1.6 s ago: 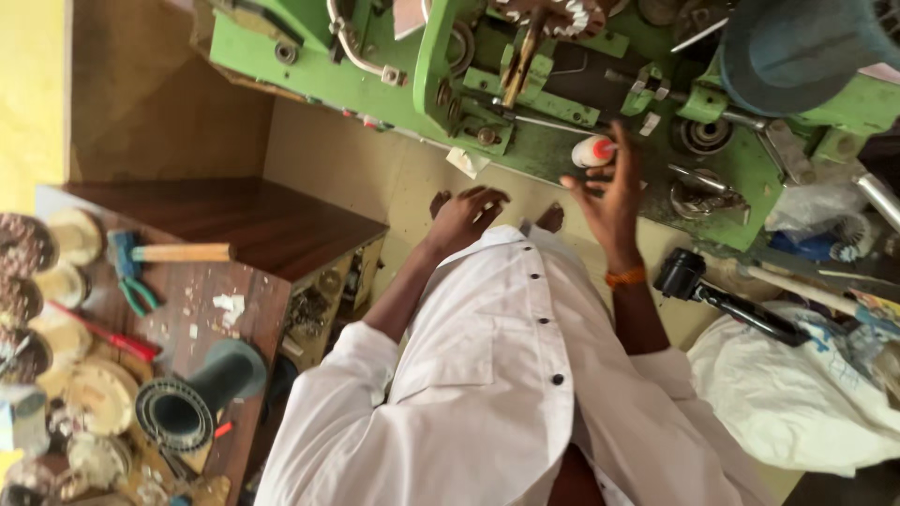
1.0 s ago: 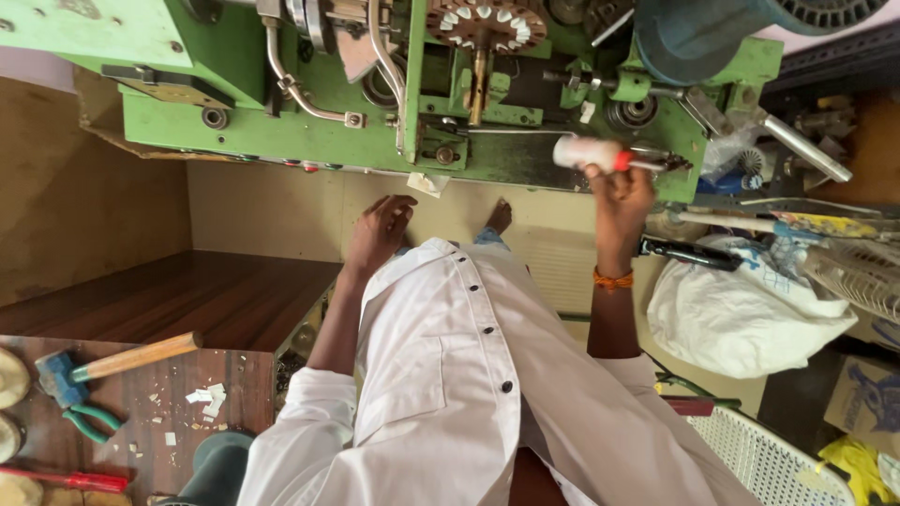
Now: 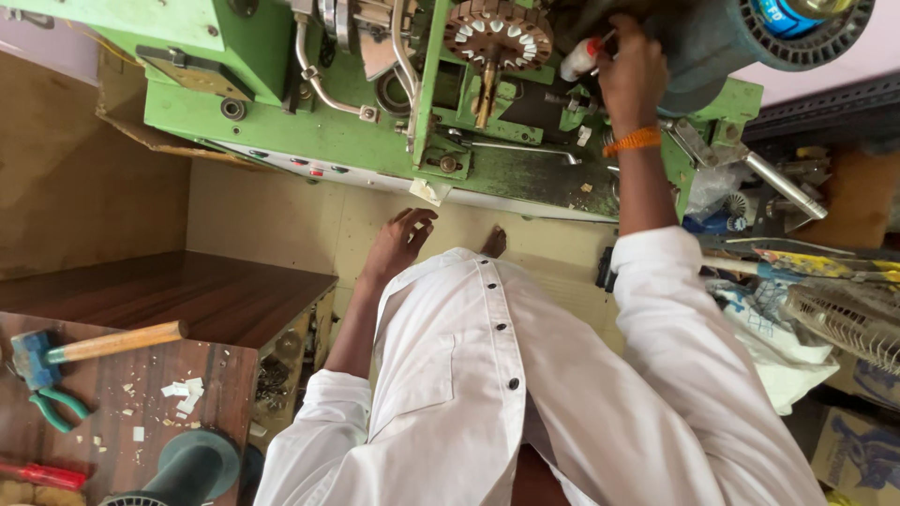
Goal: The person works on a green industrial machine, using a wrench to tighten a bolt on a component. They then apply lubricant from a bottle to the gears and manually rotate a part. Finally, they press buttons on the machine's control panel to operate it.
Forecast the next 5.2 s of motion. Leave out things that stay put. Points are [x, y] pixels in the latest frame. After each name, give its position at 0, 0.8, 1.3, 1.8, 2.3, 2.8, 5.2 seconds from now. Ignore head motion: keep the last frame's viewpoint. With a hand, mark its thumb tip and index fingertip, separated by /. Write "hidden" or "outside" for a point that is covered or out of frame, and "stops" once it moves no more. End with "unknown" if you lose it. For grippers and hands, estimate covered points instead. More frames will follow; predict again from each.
metal winged component with round base: hidden [603, 201] [574, 185] [585, 179] stops
thin dark hex key: [538, 84] [538, 84] [538, 84] hidden hidden hidden [445, 324]
left hand: [429, 226]/[433, 215] [510, 220]/[521, 206] [467, 211]/[473, 201] [431, 214]/[432, 205] [429, 214]/[437, 206] [423, 265]/[426, 250] [426, 308]/[422, 305]
right hand: [596, 44]/[611, 11] [628, 217]/[630, 212] [606, 197]/[615, 181] [527, 125]/[524, 110] [587, 162]/[579, 152] [604, 269]/[598, 269] [456, 319]/[456, 316]

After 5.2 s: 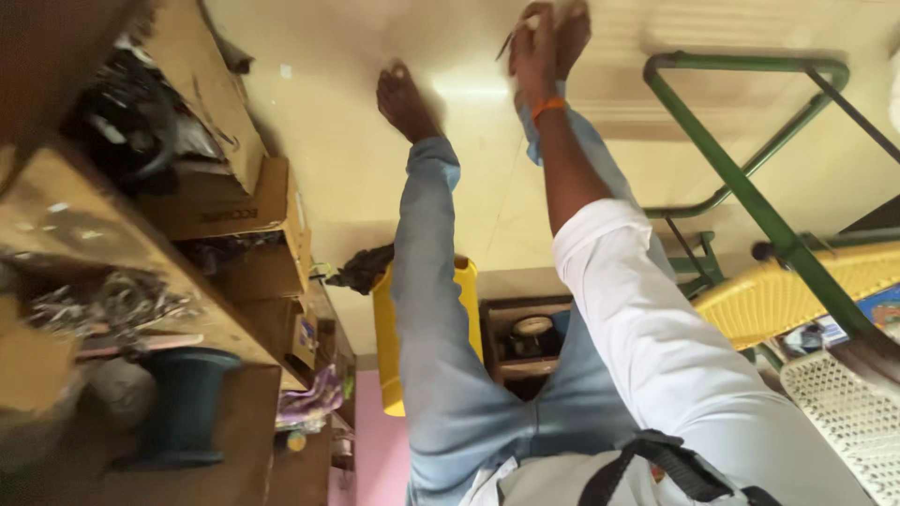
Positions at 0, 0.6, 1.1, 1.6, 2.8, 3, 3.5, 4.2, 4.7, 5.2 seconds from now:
left hand: [448, 2]/outside outside outside unknown
right hand: [516, 3]/outside [851, 159]/[840, 140] outside unknown

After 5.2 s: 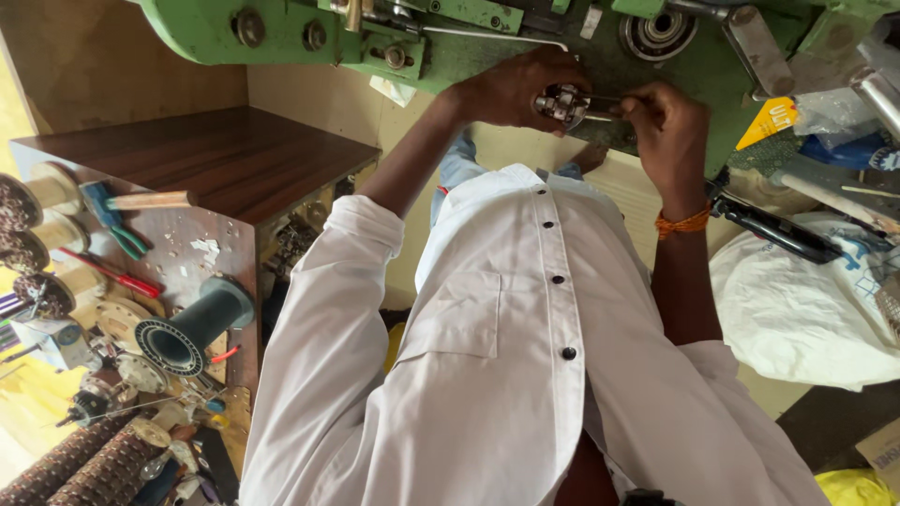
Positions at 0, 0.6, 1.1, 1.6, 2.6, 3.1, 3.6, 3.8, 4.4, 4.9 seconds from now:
metal winged component with round base: [564, 105] [560, 104] [556, 105] [564, 102] [604, 98] [595, 95] [593, 92] [570, 101] [583, 98] [638, 139]
thin dark hex key: [606, 98] [598, 125] [589, 118] [600, 116] [649, 105] [663, 83] [678, 59] [684, 50] hidden hidden
left hand: [558, 133]/[584, 91] [553, 123]/[570, 81] [553, 127]/[573, 91] [566, 117]/[579, 84] [611, 111]/[617, 75] [599, 111]/[601, 65] [595, 108]/[592, 63] [565, 112]/[582, 76] [570, 112]/[582, 69] [601, 124]/[609, 127]
right hand: [630, 100]/[629, 105] [613, 128]/[608, 133] [603, 121]/[604, 148] [609, 127]/[600, 116] [662, 106]/[660, 90] [623, 90]/[621, 103] [650, 93]/[644, 94] [674, 83]/[665, 79] [619, 85]/[620, 69] [700, 108]/[704, 104]

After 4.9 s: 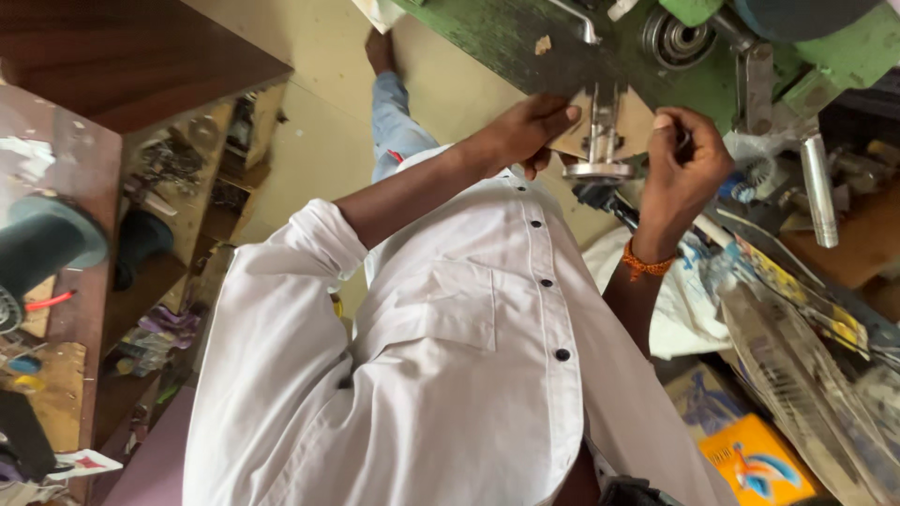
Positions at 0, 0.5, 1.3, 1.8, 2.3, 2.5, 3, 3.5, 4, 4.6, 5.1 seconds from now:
metal winged component with round base: [600, 136] [636, 168] [573, 94] [570, 89] [571, 94] [572, 95] [572, 96] [564, 97] [545, 100] stops
thin dark hex key: hidden hidden [626, 102] hidden hidden hidden hidden [638, 106] [579, 118] stops
left hand: [567, 111]/[569, 116] [607, 148]/[607, 151] [568, 113]/[587, 70] [564, 113]/[583, 75] [564, 117]/[585, 75] [566, 119]/[585, 78] [564, 118]/[578, 78] [555, 120]/[578, 78] [540, 123]/[557, 83] stops
right hand: [662, 122]/[662, 119] [690, 155]/[687, 159] [613, 112]/[619, 111] [589, 85]/[586, 75] [594, 75]/[591, 85] [596, 83]/[590, 88] [593, 84]/[590, 86] [655, 118]/[656, 116] [595, 135]/[602, 125] [592, 127]/[598, 119] [592, 121]/[586, 118]

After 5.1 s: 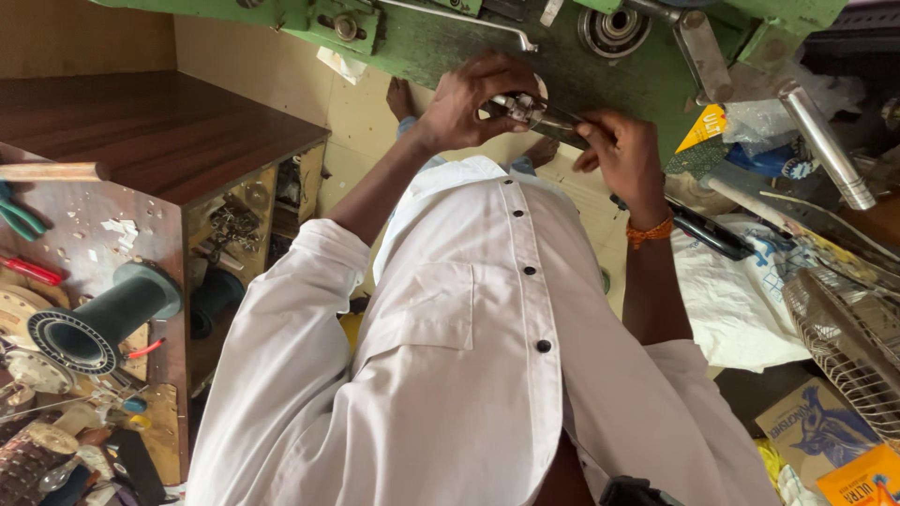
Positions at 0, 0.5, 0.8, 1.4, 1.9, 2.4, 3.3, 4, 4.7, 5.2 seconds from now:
metal winged component with round base: [525, 108] [530, 98] [524, 99] [522, 94] [524, 95] [531, 98] stops
thin dark hex key: [567, 115] [601, 109] [559, 117] [559, 110] [563, 118] [568, 128] [552, 150] [566, 154] [551, 156] [532, 151]
left hand: [523, 131]/[531, 89] [526, 129]/[536, 67] [528, 117]/[525, 59] [533, 115]/[524, 57] [528, 116]/[517, 66] [532, 118]/[525, 70] [520, 119]/[532, 76] [525, 130]/[541, 73] [520, 122]/[534, 75] [527, 118]/[529, 71]
right hand: [580, 122]/[576, 121] [616, 126]/[613, 114] [578, 141]/[579, 129] [577, 135]/[571, 123] [593, 114]/[580, 138] [604, 118]/[583, 144] [555, 119]/[546, 133] [570, 113]/[558, 124] [553, 113]/[543, 133] [545, 109]/[530, 115]

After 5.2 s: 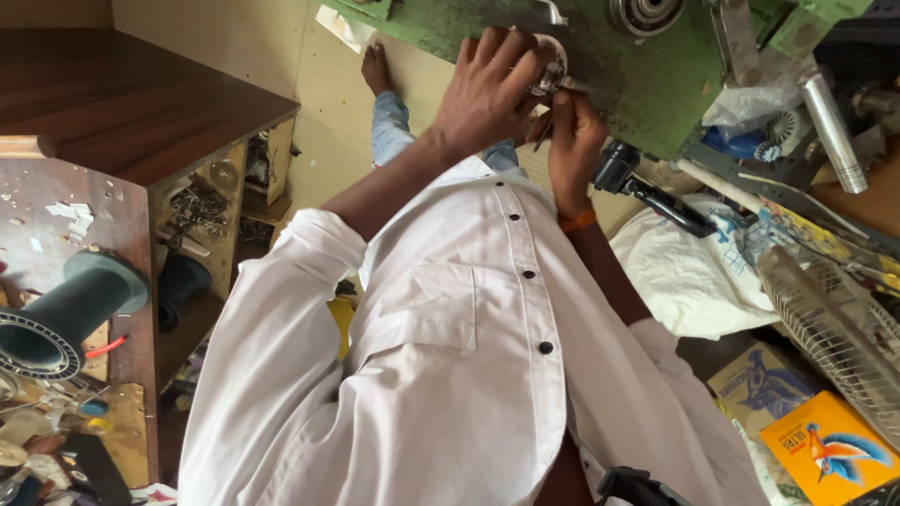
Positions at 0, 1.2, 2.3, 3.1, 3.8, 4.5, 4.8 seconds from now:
metal winged component with round base: [550, 72] [553, 77] [549, 51] [552, 85] [569, 87] [577, 90] [557, 92]
thin dark hex key: [543, 134] [557, 126] hidden [625, 164] [579, 128] [605, 112] hidden
left hand: [539, 98]/[549, 50] [526, 78]/[563, 53] [565, 77]/[556, 5] [550, 112]/[570, 67] [566, 110]/[577, 66] [573, 116]/[575, 61] [554, 114]/[565, 62]
right hand: [560, 90]/[542, 96] [518, 133]/[579, 58] [660, 84]/[681, 57] [648, 136]/[640, 138] [581, 95]/[574, 107] [599, 111]/[609, 118] [661, 113]/[652, 123]

